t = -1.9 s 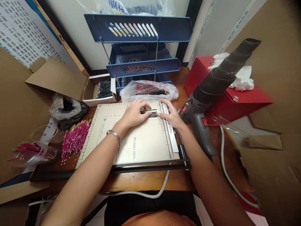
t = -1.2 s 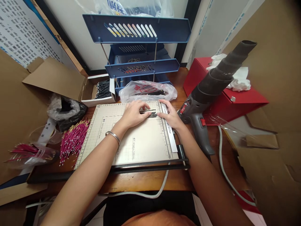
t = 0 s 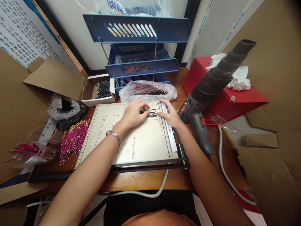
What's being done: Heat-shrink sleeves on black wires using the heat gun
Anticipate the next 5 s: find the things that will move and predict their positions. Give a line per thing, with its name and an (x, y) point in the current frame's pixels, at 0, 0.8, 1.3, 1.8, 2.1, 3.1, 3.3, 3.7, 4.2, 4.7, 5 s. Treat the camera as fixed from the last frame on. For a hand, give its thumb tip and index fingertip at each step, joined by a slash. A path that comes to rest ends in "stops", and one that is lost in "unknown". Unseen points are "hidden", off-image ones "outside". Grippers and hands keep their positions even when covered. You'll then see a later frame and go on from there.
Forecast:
bunch of black wires: (149, 113) (150, 113) (150, 113) (150, 113) (150, 113) (150, 113) (150, 113) (150, 114) (150, 114) (152, 114) (144, 119)
left hand: (148, 111)/(149, 110) (150, 112)/(149, 114) (150, 112)/(150, 114) (151, 112)/(150, 115) (151, 112)/(150, 114) (150, 111)/(150, 113) (150, 111)/(149, 113) (149, 109)/(149, 111) (146, 116)/(147, 115) (144, 112)/(144, 116) (135, 118)/(136, 123)

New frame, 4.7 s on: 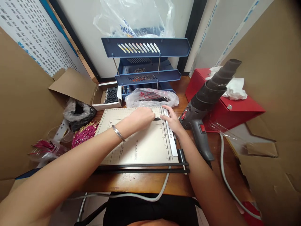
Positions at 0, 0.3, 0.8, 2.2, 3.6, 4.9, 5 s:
bunch of black wires: (155, 119) (147, 123) (109, 95) hidden hidden hidden hidden
bunch of black wires: hidden hidden hidden (162, 99) (152, 120) (155, 122) (155, 122)
left hand: (147, 117)/(147, 121) (139, 122)/(139, 127) (103, 100)/(103, 100) (158, 101)/(159, 100) (152, 121)/(154, 119) (160, 134)/(156, 121) (162, 136)/(158, 122)

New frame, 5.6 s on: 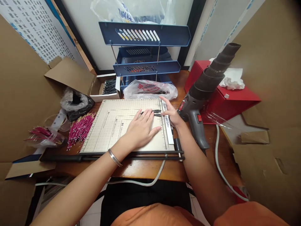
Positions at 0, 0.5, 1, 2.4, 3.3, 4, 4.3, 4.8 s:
left hand: (161, 126)/(154, 113) (170, 127)/(160, 112) (169, 125)/(160, 111) (160, 118)/(158, 102) (166, 127)/(160, 113) (165, 126)/(161, 113) (164, 126)/(161, 113) (162, 124)/(161, 113)

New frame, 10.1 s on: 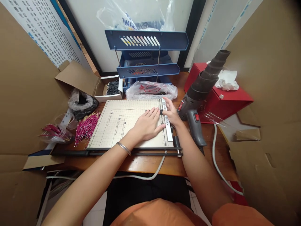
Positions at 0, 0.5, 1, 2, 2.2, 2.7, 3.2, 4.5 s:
left hand: (166, 125)/(160, 111) (165, 124)/(160, 111) (159, 115)/(160, 103) (156, 110)/(157, 112) (156, 111)/(157, 112) (155, 107)/(155, 109) (156, 107)/(155, 108) (154, 106)/(153, 108)
right hand: (162, 113)/(162, 98) (164, 112)/(163, 98) (164, 111)/(163, 97) (162, 109)/(162, 99) (162, 108)/(162, 98) (159, 105)/(161, 96) stops

